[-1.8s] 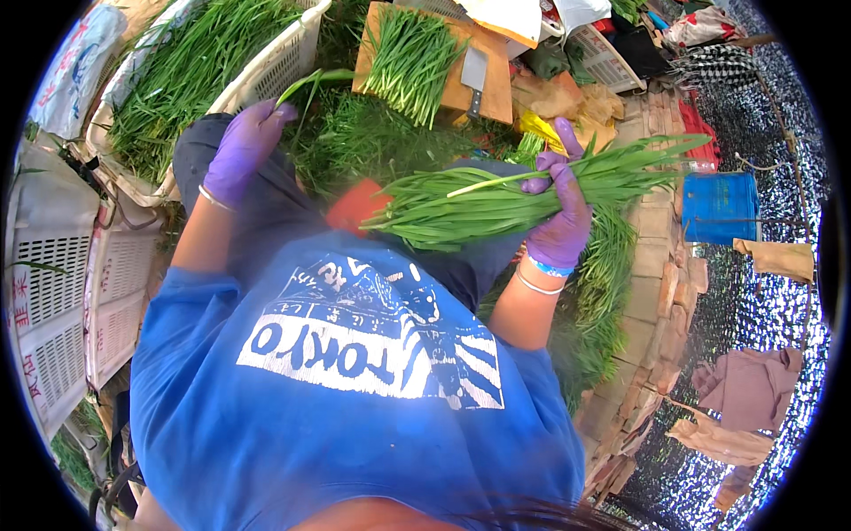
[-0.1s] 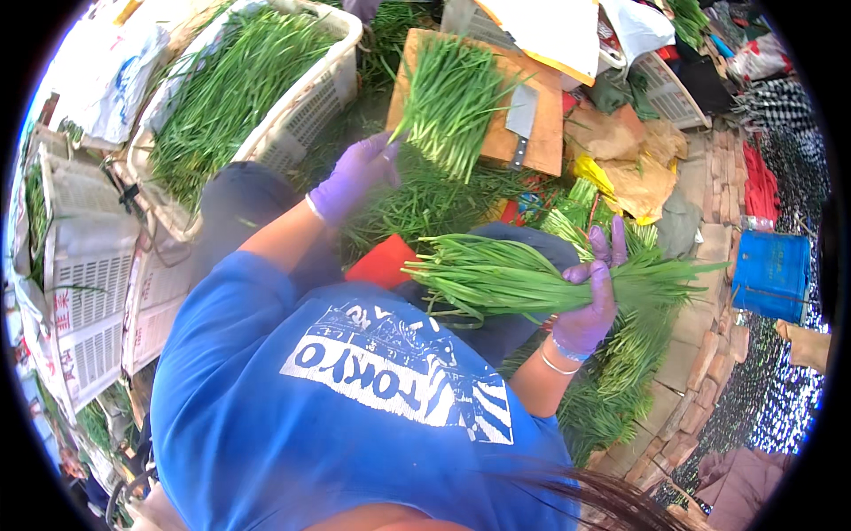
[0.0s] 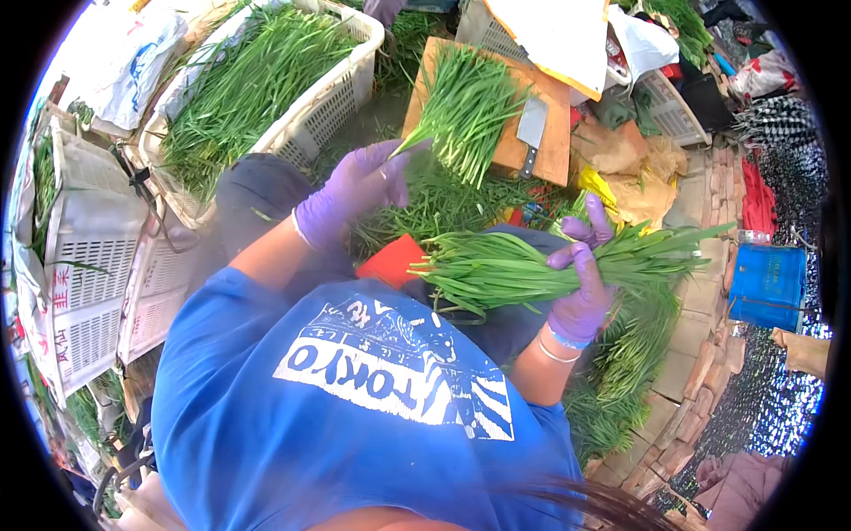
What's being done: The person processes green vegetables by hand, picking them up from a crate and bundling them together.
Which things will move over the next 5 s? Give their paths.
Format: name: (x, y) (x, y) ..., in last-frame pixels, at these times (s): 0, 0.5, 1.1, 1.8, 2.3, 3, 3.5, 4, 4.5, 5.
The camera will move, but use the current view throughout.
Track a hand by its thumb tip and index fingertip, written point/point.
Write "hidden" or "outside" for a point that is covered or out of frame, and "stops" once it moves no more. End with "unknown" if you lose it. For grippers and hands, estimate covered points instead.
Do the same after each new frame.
bunch of green chives: (545, 265) (540, 283) (519, 311) (503, 295) (503, 297) (501, 294) (498, 288) (500, 289) stops
single chive stalk: (415, 135) (346, 136) hidden hidden hidden hidden hidden hidden hidden hidden
left hand: (404, 157)/(422, 147) (346, 195)/(337, 129) (418, 193)/(474, 230) (445, 255)/(447, 252) (408, 189)/(407, 183) (413, 225)/(416, 219) (417, 273)/(413, 264) (406, 248)/(416, 230) (417, 262)/(418, 261) (431, 288)/(415, 274)
right hand: (579, 249)/(590, 209) (664, 273)/(664, 218) (582, 351)/(589, 331) (546, 346)/(552, 330) (546, 348)/(548, 331) (541, 346)/(544, 330) (544, 344)/(542, 328) stops

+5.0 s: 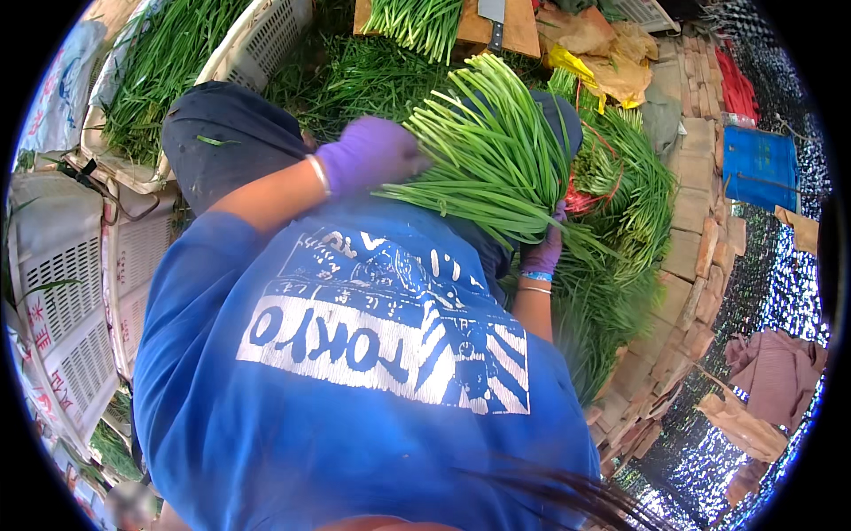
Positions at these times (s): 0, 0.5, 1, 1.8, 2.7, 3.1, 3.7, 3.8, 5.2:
bunch of green chives: (503, 162) (507, 163) (496, 165) (497, 165) (488, 169) (494, 167) (491, 169) (491, 166) (484, 164)
left hand: (425, 169)/(402, 160) (452, 169)/(461, 148) (365, 120)/(367, 99) (392, 119)/(394, 113) (384, 153)/(385, 158) (392, 125)/(394, 109) (376, 100)/(380, 88) (394, 93)/(405, 67) (331, 48)/(357, 62)
right hand: (563, 212)/(555, 200) (559, 210)/(550, 195) (561, 214)/(556, 201) (560, 207)/(552, 192) (560, 201)/(550, 189) (565, 209)/(554, 190) (553, 210)/(553, 191) (543, 212)/(550, 192) (558, 199)/(544, 175)

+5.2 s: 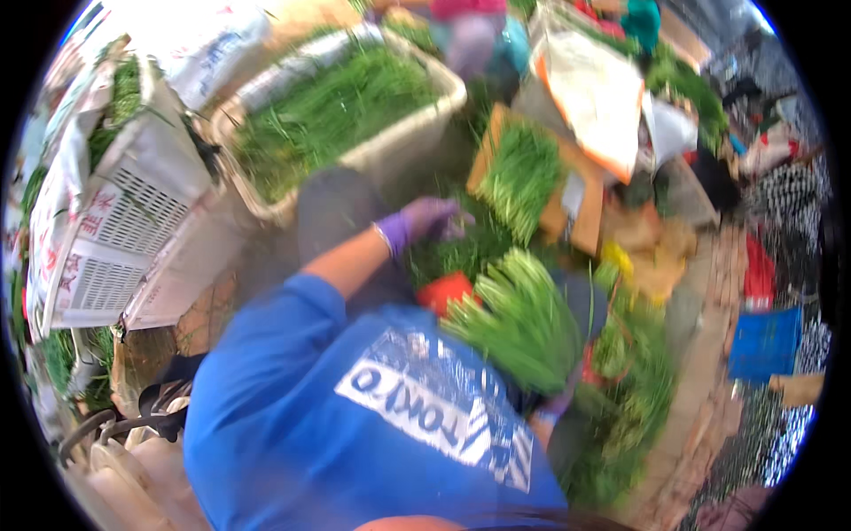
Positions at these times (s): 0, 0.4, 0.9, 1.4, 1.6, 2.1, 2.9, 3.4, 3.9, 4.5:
left hand: (458, 202)/(468, 220) (488, 265)/(496, 261) (481, 235)/(486, 243) (477, 216)/(484, 223) (516, 266)/(514, 275) (484, 251)/(488, 255) (513, 270)/(520, 272) (527, 263)/(537, 265) (530, 262)/(526, 256) (531, 271)/(540, 266)
right hand: (574, 373)/(568, 352) (574, 373)/(571, 357) (570, 378)/(575, 360) (573, 380)/(577, 363) (575, 378)/(572, 360) (570, 376)/(572, 360) (574, 382)/(572, 362) (567, 377)/(578, 368) (562, 378)/(568, 360) (550, 375)/(565, 360)

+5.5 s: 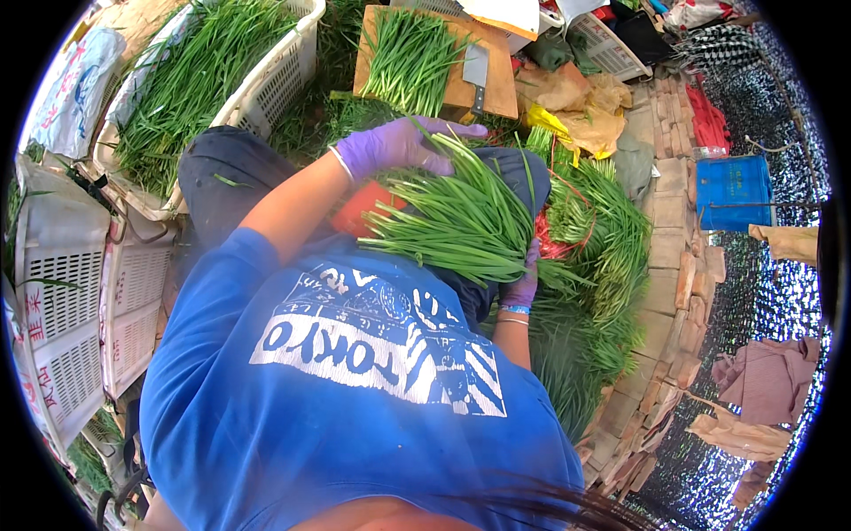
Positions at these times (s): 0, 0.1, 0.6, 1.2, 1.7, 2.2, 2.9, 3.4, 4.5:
bunch of green chives: (472, 223) (472, 221) (472, 222) (474, 221) (477, 225) (473, 222) (494, 230) (525, 223) (539, 217)
single chive stalk: hidden hidden (439, 140) (360, 129) hidden hidden hidden hidden hidden
left hand: (455, 173)/(482, 139) (457, 168)/(482, 144) (446, 148)/(461, 148) (308, 97)/(320, 95) (407, 161)/(410, 157) (409, 156)/(419, 148) (372, 129)/(380, 134) (432, 174)/(440, 184) (311, 155)/(307, 148)
right hand: (535, 253)/(526, 236) (533, 252)/(524, 232) (537, 248)/(525, 232) (520, 255)/(527, 237) (514, 258)/(525, 237) (527, 253)/(523, 236) (575, 247)/(577, 227) (620, 232)/(613, 215) (634, 193)/(625, 172)

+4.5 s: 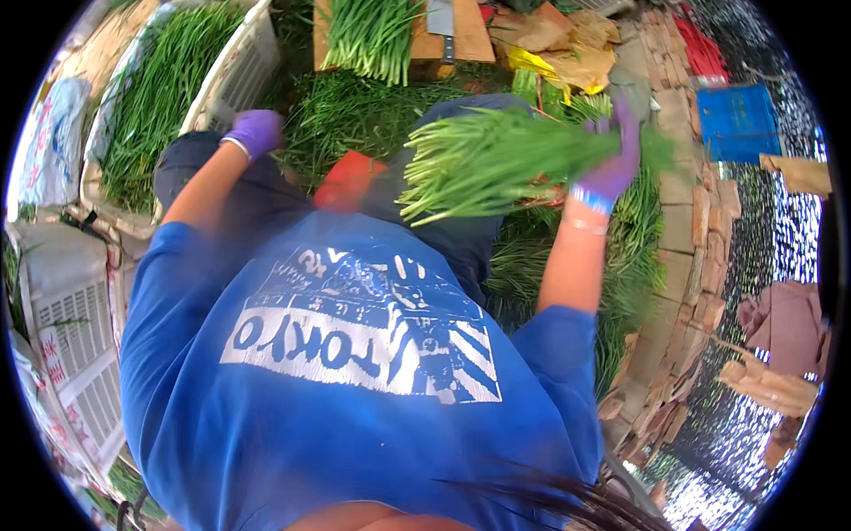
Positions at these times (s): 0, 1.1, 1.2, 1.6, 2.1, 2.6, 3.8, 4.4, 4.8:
bunch of green chives: (525, 157) outside outside outside outside outside outside outside outside
left hand: (283, 139)/(277, 132) (394, 102)/(430, 79) (375, 109)/(412, 84) (375, 55)/(352, 42) (345, 35)/(355, 23) (332, 131)/(333, 115) (355, 48)/(391, 54) (382, 78)/(391, 87) (336, 155)/(331, 144)

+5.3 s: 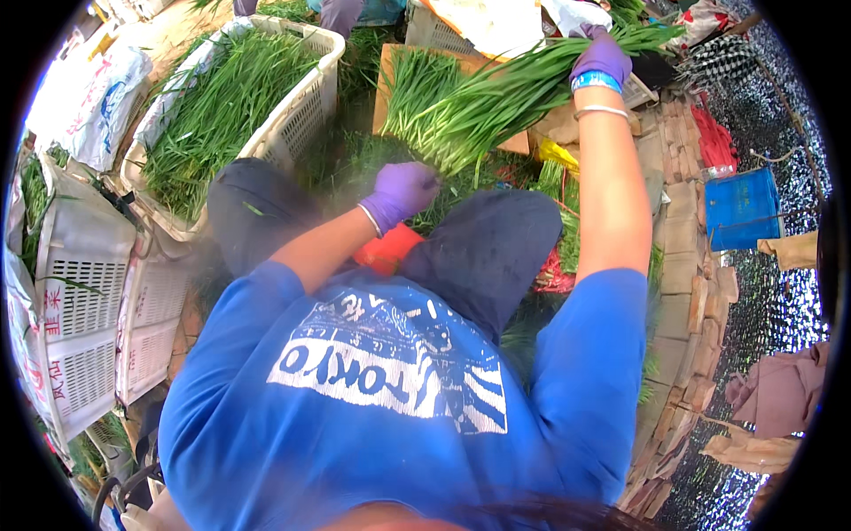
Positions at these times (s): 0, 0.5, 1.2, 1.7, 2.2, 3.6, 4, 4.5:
bunch of green chives: (519, 90) (512, 79) (501, 86) (510, 103) (522, 88) (502, 63) (534, 115) (554, 125)
left hand: (436, 184)/(426, 184) (454, 155)/(439, 149) (431, 149)/(425, 140) (404, 180)/(413, 166) (429, 138)/(421, 136) (412, 138)/(398, 122) (381, 163)/(386, 151) (400, 166)/(400, 146)
right hand: (591, 23)/(592, 29) (566, 21)/(564, 20) (553, 19)/(558, 22) (577, 32)/(576, 41) (575, 28)/(563, 20) (515, 4)/(494, 2) (624, 53)/(605, 39) (640, 65)/(630, 53)

